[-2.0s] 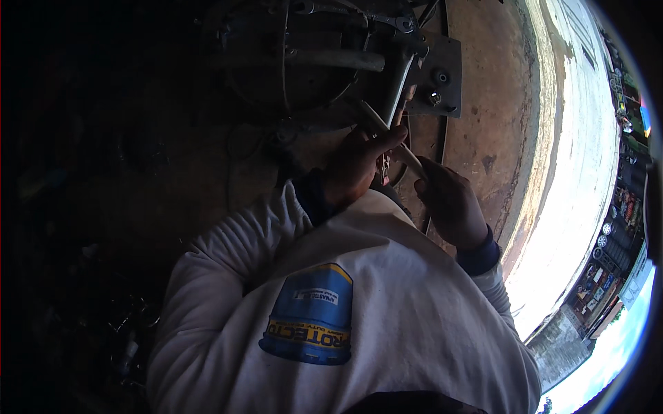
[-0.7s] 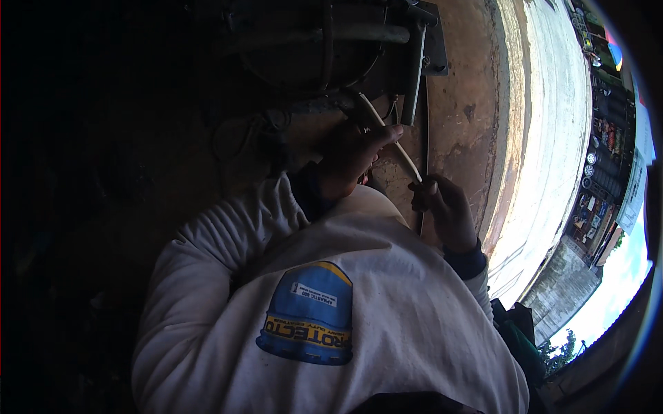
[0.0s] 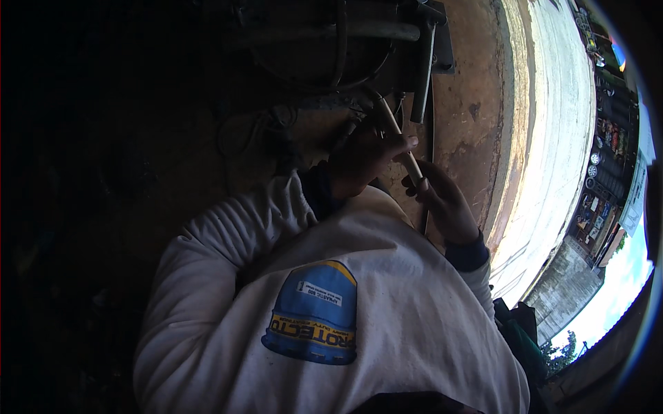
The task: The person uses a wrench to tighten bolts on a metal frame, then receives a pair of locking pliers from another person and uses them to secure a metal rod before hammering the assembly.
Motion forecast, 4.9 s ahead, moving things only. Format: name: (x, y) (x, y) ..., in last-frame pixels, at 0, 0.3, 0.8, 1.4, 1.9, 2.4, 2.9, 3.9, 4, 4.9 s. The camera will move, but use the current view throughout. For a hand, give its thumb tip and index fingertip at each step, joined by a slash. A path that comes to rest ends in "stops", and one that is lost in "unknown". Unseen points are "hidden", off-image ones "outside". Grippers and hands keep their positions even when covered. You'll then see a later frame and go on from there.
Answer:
silver locking pliers with red lever: (394, 137) (393, 147) (268, 107) (254, 129) (257, 130) (260, 125) (237, 123) (255, 126) (252, 126) (342, 148)
hammer with metal pipe handle: (426, 56) (426, 56) (429, 47) (395, 128) (383, 115) (376, 130) (342, 117) (426, 49) (420, 44) (410, 65)
left hand: (413, 138)/(403, 135) (410, 156)/(408, 127) (255, 126)/(265, 80) (287, 143)/(304, 91) (281, 133)/(303, 91) (278, 137)/(296, 86) (258, 129)/(271, 81) (252, 146)/(250, 89) (253, 147)/(251, 90) (358, 131)/(350, 137)
right hand: (421, 178)/(409, 167) (432, 145)/(422, 133) (411, 69)/(419, 70) (381, 153)/(395, 143) (372, 145)/(386, 131) (372, 153)/(378, 140) (343, 153)/(354, 136) (404, 74)/(420, 54) (401, 71)/(415, 50) (363, 171)/(335, 171)

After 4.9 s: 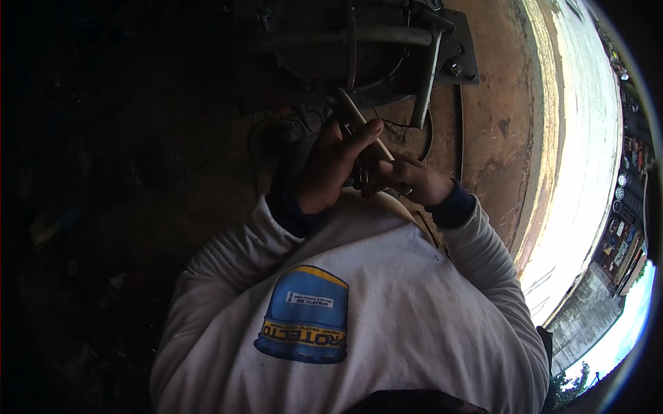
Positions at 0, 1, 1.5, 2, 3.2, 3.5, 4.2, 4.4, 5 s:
silver locking pliers with red lever: (365, 140) (322, 122) (329, 124) (331, 120) (336, 135) (331, 129) (324, 121) (327, 120) (322, 117)
left hand: (378, 122)/(372, 130) (335, 97)/(339, 125) (348, 104)/(347, 121) (351, 110)/(349, 120) (350, 119)/(342, 141) (348, 112)/(339, 138) (345, 108)/(334, 129) stops
right hand: (382, 161)/(359, 165) (346, 122)/(310, 133) (361, 133)/(322, 140) (361, 155)/(322, 184) (355, 150)/(321, 149) (345, 145)/(317, 149) (337, 135)/(309, 140) (343, 130)/(310, 134) (329, 139)/(302, 138)

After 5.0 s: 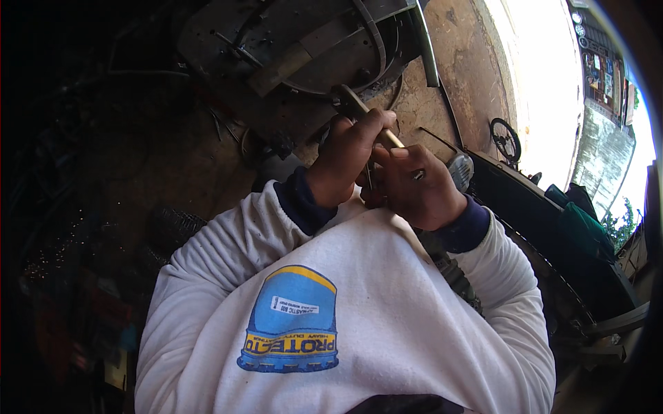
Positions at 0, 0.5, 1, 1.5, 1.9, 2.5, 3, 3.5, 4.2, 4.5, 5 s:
silver locking pliers with red lever: (373, 131) (386, 145) (393, 137) (392, 139) (389, 141) (390, 140) (392, 140) (382, 134) stops
left hand: (391, 116)/(387, 136) (400, 134)/(393, 145) (413, 134)/(401, 144) (403, 122)/(397, 133) (405, 127)/(399, 136) (405, 129)/(400, 137) (405, 127)/(400, 130) (397, 120)/(392, 136) (398, 117)/(394, 140) (401, 115)/(395, 142) (392, 120)/(391, 142)
right hand: (395, 150)/(364, 158) (425, 154)/(396, 186) (419, 181)/(422, 201) (436, 177)/(424, 188) (424, 184)/(433, 182) (415, 202)/(424, 189) (430, 187)/(419, 152) (413, 146)/(366, 154) (405, 142)/(369, 159) (406, 141)/(370, 160) (396, 160)/(370, 173)

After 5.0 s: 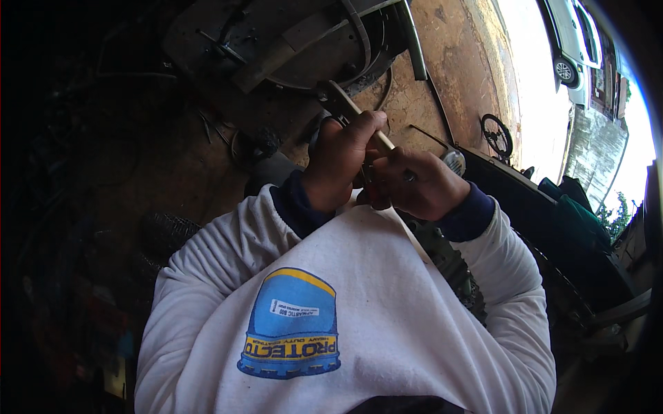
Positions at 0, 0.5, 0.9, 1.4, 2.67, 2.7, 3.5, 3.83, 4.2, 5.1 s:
silver locking pliers with red lever: (364, 128) (355, 132) (355, 132) (352, 133) (366, 143) (366, 143) (366, 143) (366, 143) (366, 143) (367, 153)
left hand: (377, 112)/(378, 135) (371, 122)/(376, 133) (372, 121)/(380, 137) (360, 103)/(372, 126) (288, 125)/(309, 128) (284, 126)/(304, 127) (245, 215)/(240, 197) (263, 227)/(258, 226) (293, 247)/(286, 247) (332, 152)/(355, 138)
right hand: (383, 153)/(357, 168) (373, 203)/(359, 195) (362, 172)/(356, 179) (381, 184)/(392, 151) (438, 147)/(451, 123) (437, 144)/(448, 121) (411, 108)/(404, 95) (404, 104)/(399, 92) (390, 105)/(385, 94) (364, 185)/(348, 153)

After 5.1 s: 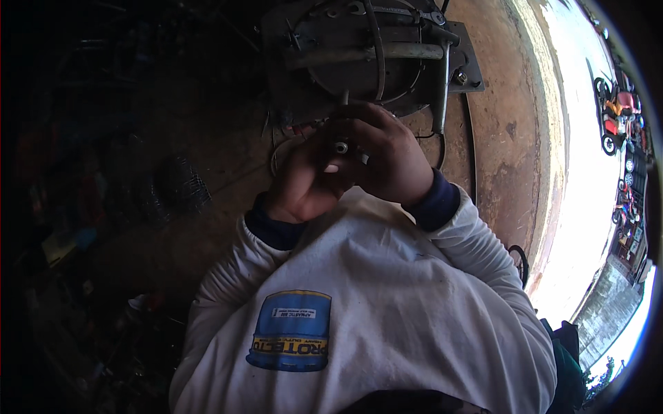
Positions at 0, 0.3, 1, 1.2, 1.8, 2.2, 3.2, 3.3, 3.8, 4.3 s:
silver locking pliers with red lever: (345, 135) (344, 126) (372, 112) (370, 108) (381, 132) (368, 128) (356, 126) (357, 126) (353, 118) (352, 117)
left hand: (323, 130)/(346, 129) (344, 132)/(370, 129) (390, 105)/(390, 116) (390, 108)/(382, 119) (402, 132)/(392, 143) (386, 125)/(382, 137) (373, 115)/(372, 129) (373, 114)/(372, 128) (372, 108)/(374, 125) (376, 109)/(374, 127)
right hand: (334, 170)/(331, 128) (341, 165)/(347, 133) (411, 181)/(435, 168) (419, 173)/(436, 163) (410, 184)/(412, 189) (401, 149)/(361, 145) (376, 161)/(353, 163) (378, 160)/(356, 159) (381, 141)/(347, 148) (373, 146)/(344, 156)

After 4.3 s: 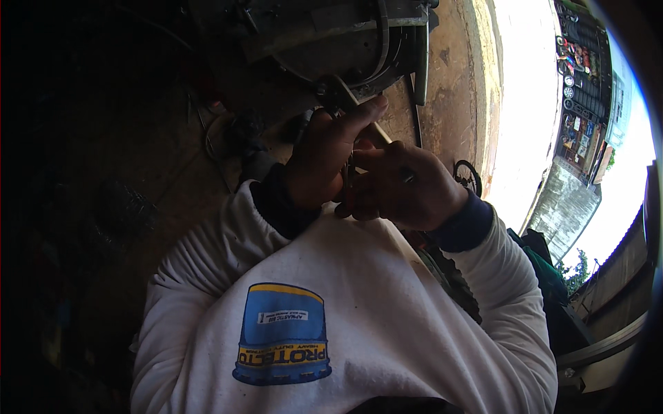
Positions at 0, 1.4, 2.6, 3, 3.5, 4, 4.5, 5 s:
silver locking pliers with red lever: (358, 124) (354, 141) (354, 141) (354, 141) (354, 141) (354, 141) (353, 131) (352, 131)
hammer with metal pipe handle: (422, 46) (422, 46) (422, 46) (422, 46) (418, 63) (414, 81) (410, 101) (355, 117)
left hand: (374, 102)/(370, 120) (296, 124)/(307, 125) (295, 180)/(279, 166) (319, 126)/(318, 87) (303, 116)/(302, 73) (302, 168)/(269, 123) (353, 127)/(348, 110) (359, 122)/(355, 106)
right hand: (381, 150)/(345, 163) (440, 144)/(392, 153) (358, 105)/(355, 73) (367, 149)/(365, 127) (363, 143)/(364, 130) (399, 36)/(425, 16) (387, 138)/(395, 123) (359, 158)/(367, 135)

